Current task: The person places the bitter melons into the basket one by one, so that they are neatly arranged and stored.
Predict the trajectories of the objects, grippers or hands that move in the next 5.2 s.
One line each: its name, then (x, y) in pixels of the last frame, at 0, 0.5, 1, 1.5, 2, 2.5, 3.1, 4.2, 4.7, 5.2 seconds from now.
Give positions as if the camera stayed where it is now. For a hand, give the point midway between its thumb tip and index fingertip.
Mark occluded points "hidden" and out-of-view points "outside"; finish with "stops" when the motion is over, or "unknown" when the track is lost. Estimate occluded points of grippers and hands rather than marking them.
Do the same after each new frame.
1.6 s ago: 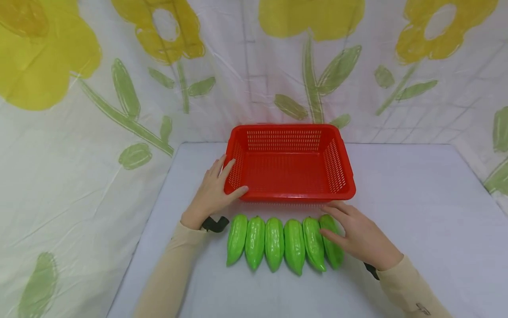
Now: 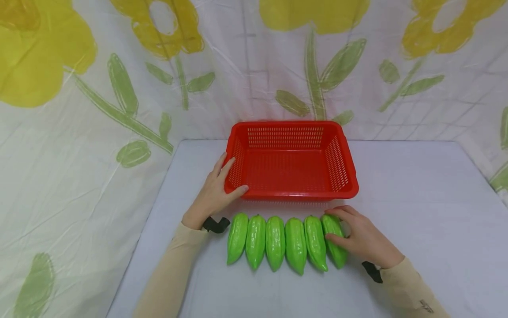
green bitter melon: (335, 241) (338, 240) (344, 232) (348, 217) (341, 204) (327, 184) (314, 167) (282, 152) (266, 151) (256, 156)
right hand: (323, 225) (325, 224) (331, 217) (336, 203) (330, 189) (316, 170) (303, 153) (271, 137) (255, 138) (245, 144)

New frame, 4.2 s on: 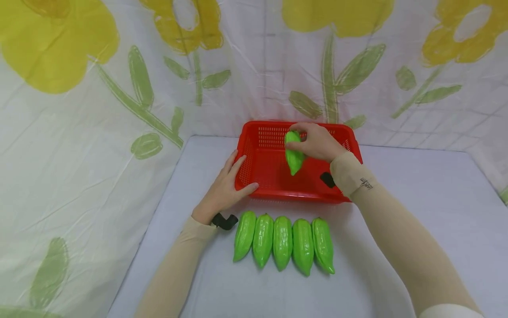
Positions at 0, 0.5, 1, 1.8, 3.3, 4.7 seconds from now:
green bitter melon: (294, 153) (278, 150) (267, 155) (260, 163) stops
right hand: (284, 137) (268, 138) (257, 143) (252, 151) (252, 145) (252, 136)

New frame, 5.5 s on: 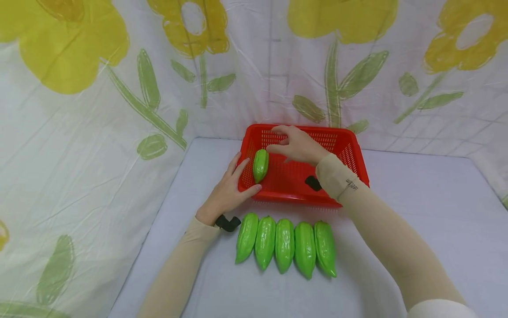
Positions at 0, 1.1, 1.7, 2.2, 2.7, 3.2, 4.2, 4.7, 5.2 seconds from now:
right hand: (266, 139) (296, 154) (305, 164) (311, 175) (316, 183) (320, 193) (318, 220) (317, 231) (314, 234)

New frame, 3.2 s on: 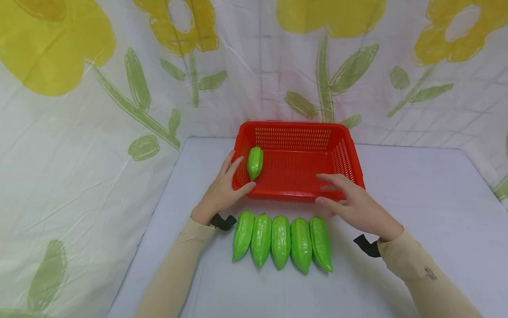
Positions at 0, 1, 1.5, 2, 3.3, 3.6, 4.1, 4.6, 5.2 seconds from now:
right hand: (314, 189) (312, 216) (311, 227) (309, 231) (308, 232) (308, 232) (308, 232) (310, 230) (312, 223)

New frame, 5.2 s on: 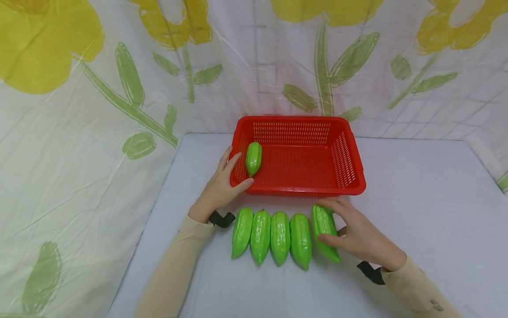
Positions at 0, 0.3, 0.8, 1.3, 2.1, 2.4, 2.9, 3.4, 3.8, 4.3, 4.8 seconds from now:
green bitter melon: (325, 233) (326, 230) (330, 224) (333, 220) (330, 207) (329, 194) (325, 181) (321, 167) (318, 158) (316, 152) (314, 150)
right hand: (311, 220) (313, 217) (317, 212) (321, 208) (319, 195) (319, 184) (316, 169) (312, 155) (309, 147) (307, 141) (303, 139)

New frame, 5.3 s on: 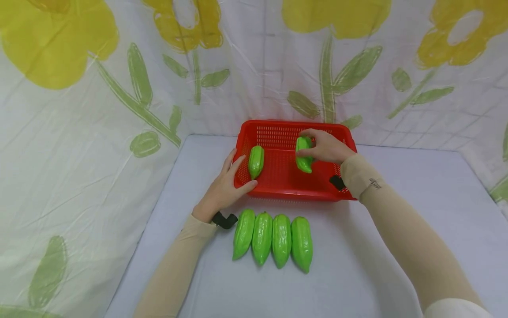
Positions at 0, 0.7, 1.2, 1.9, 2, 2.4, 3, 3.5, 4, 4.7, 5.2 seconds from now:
green bitter melon: (304, 155) (285, 158) (277, 161) (271, 163) stops
right hand: (294, 145) (275, 150) (267, 153) (261, 156) (261, 155) (260, 155) (261, 154) (262, 147) (265, 142) (274, 141) (287, 145)

